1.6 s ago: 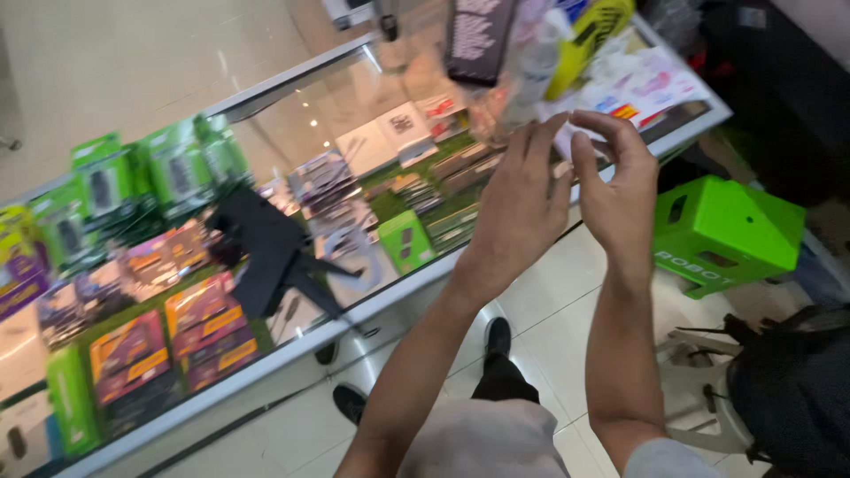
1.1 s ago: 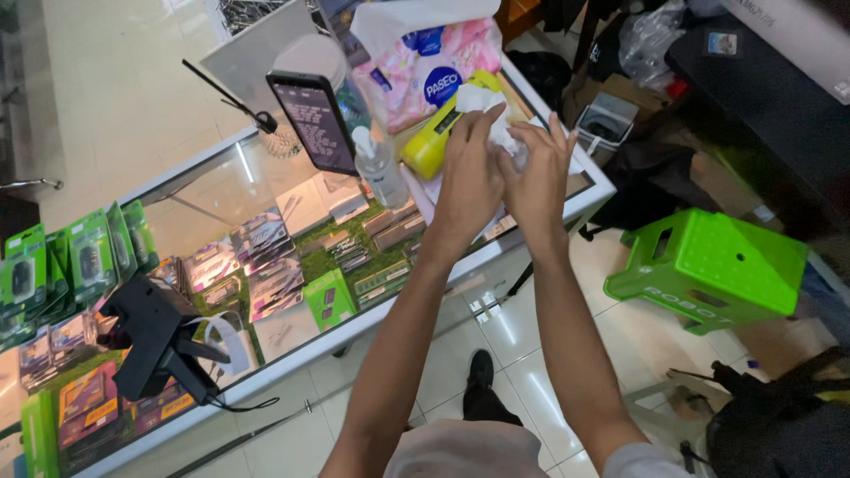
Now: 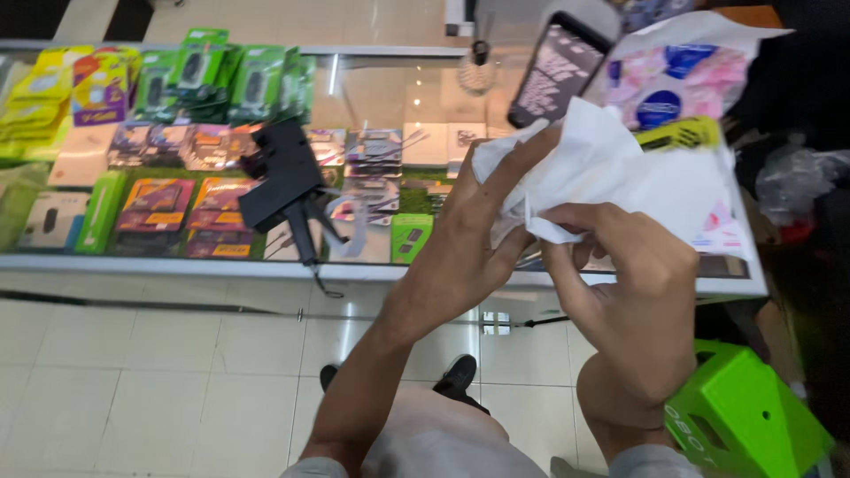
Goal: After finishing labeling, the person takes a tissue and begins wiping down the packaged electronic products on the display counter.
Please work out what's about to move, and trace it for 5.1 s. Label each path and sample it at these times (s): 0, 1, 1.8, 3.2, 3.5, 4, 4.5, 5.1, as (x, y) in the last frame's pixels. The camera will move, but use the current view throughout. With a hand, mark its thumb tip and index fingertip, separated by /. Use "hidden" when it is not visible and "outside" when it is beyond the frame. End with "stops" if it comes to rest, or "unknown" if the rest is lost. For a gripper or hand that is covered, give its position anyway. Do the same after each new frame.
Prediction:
crumpled white tissue: (502, 162) outside (42, 212) stops
smooth white tissue sheet: (611, 173) (39, 221) (95, 171) outside outside outside outside outside
left hand: (537, 230)/(555, 138) outside (36, 184)/(37, 154) outside outside outside outside outside
right hand: (554, 236)/(550, 226) (84, 204)/(99, 206) (127, 187)/(85, 159) outside outside outside outside outside

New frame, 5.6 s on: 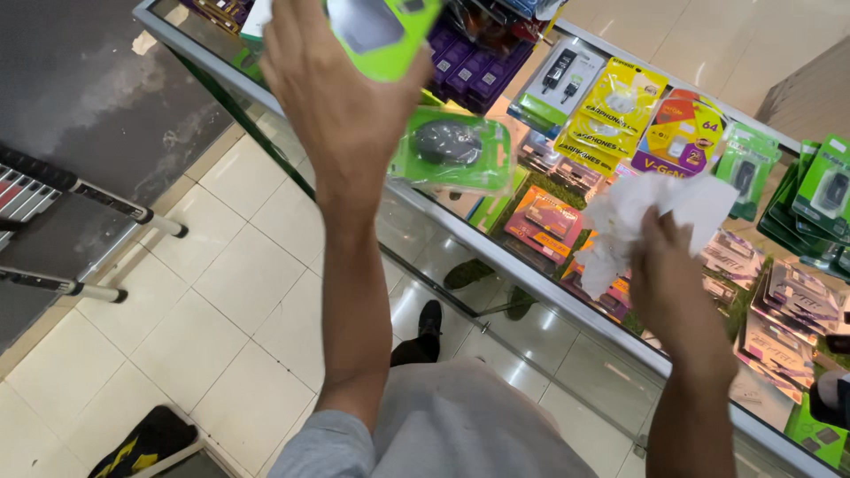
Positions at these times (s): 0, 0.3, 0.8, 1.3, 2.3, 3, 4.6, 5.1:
smooth white tissue sheet: (671, 212) (596, 204) (500, 122) (513, 144) stops
green HDMI switch box: (379, 27) outside outside stops
stack of bagged cables: (505, 16) (505, 16) (505, 16) (505, 16) outside outside outside (725, 77)
left hand: (424, 51)/outside outside (468, 15)/outside (406, 151)/(451, 112) outside outside outside (726, 62)/(680, 33)
right hand: (641, 254)/(646, 220) (596, 255)/(581, 216) (503, 196)/(502, 123) (517, 161)/(539, 109) outside/(600, 40) outside outside (836, 124)/outside

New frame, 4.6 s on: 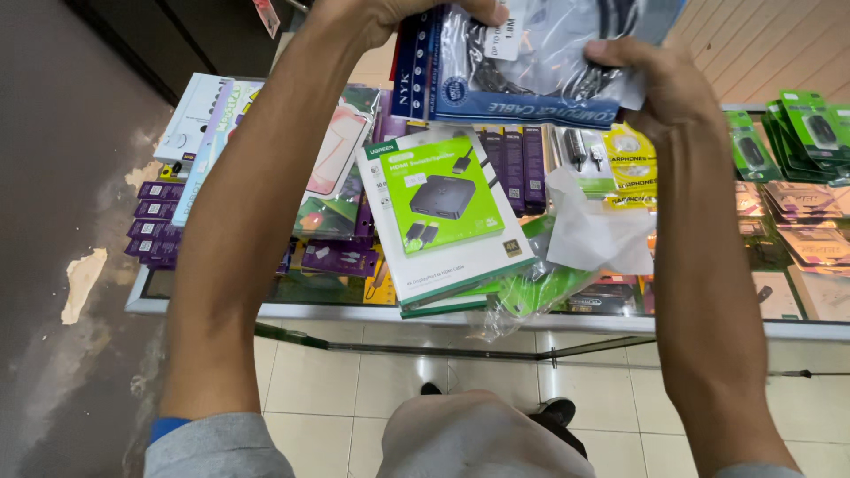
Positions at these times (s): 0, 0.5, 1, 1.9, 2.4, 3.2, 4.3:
stack of bagged cables: (531, 56) (819, 133) outside (848, 259) (828, 251) outside outside
coiled black cable in clear and orange bag: hidden hidden outside (825, 246) (805, 237) outside outside
left hand: (473, 27)/(452, 15) outside/(775, 118) outside (678, 311)/(752, 270) (760, 304)/(758, 269) (581, 321)/(547, 293) (250, 190)/(207, 190)
right hand: (592, 64)/(605, 35) outside outside outside (803, 321)/(776, 268) (691, 253)/(695, 189) (371, 117)/(361, 116)

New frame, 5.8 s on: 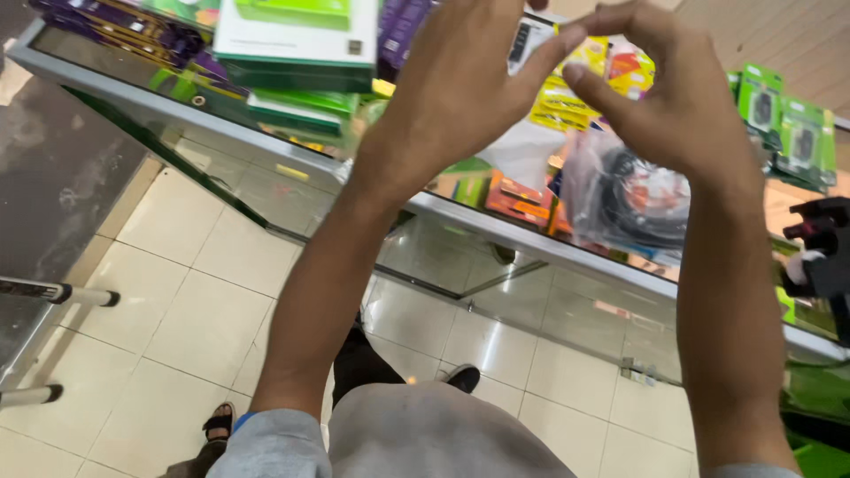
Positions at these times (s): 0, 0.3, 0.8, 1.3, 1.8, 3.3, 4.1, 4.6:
stack of bagged cables: (635, 197) (707, 187) (694, 170) (693, 188) stops
coiled black cable in clear and orange bag: (640, 193) (683, 172) (683, 164) (721, 134) (798, 128) (729, 169) (722, 175) (722, 175)
black price label gun: (823, 252) (823, 252) (823, 252) (823, 252) (823, 252) outside outside outside
left hand: (584, 35)/(549, 9) (617, 244)/(654, 132) (616, 227)/(614, 201) (681, 203)/(693, 120) (722, 111)/(759, 80) (752, 210)/(777, 165) outside outside
right hand: (573, 74)/(581, 42) (647, 252)/(649, 151) (666, 245)/(656, 206) (743, 167)/(740, 147) (793, 190)/(828, 137) (787, 273)/outside (843, 277)/outside outside

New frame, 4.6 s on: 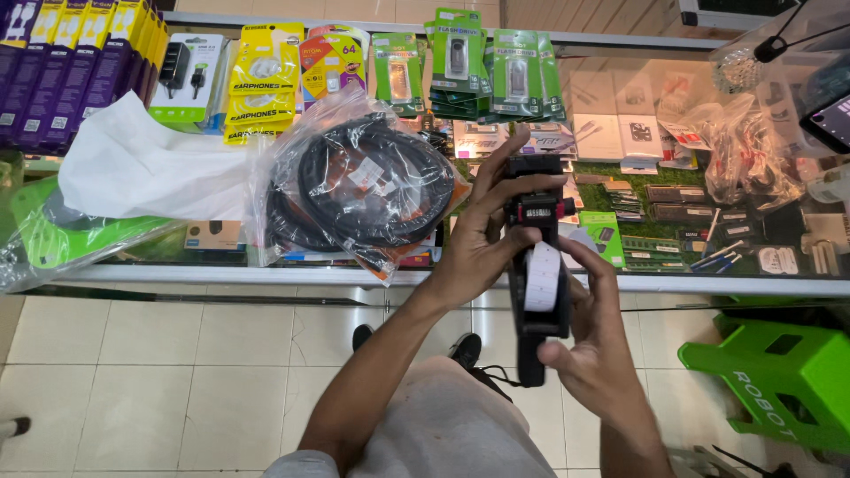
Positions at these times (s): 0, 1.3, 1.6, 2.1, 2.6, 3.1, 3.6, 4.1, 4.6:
black price label gun: (538, 259) (494, 282) (489, 281) (477, 286) (473, 283) (470, 281) (469, 281) (469, 284) (467, 293)
left hand: (532, 241)/(556, 190) (502, 260)/(522, 221) (483, 263)/(513, 220) (487, 262)/(501, 222) (469, 262)/(496, 220) (474, 257)/(494, 219) (469, 257)/(494, 219) (469, 261)/(495, 221) (463, 270)/(491, 230)
right hand: (551, 365)/(561, 248) (546, 264)/(551, 243) (538, 267)/(541, 245) (534, 265)/(527, 246) (520, 264)/(522, 241) (511, 264)/(523, 240) (514, 260)/(525, 249) (515, 265)/(526, 245) (518, 274)/(528, 255)

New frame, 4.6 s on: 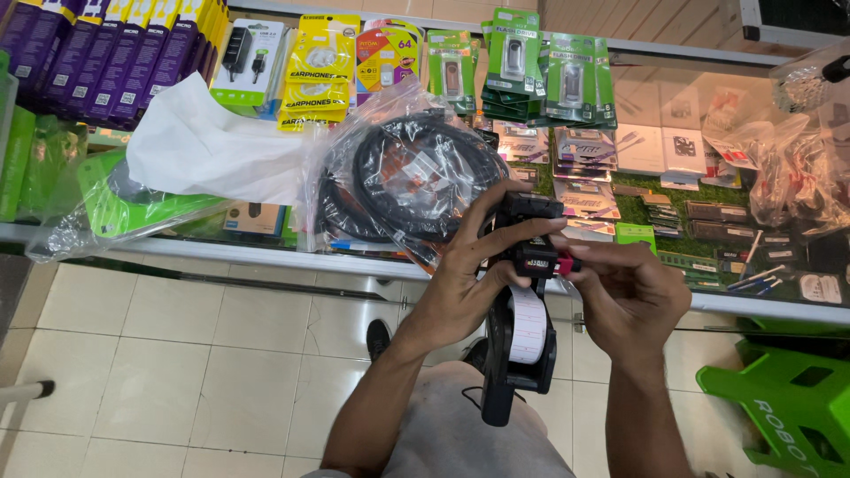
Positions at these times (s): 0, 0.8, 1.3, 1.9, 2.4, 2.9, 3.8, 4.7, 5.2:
right hand: (570, 278)/(580, 260) (574, 280)/(581, 259) (568, 274)/(574, 249) (565, 270)/(570, 245) (569, 269)/(570, 249) (575, 268)/(580, 254) stops

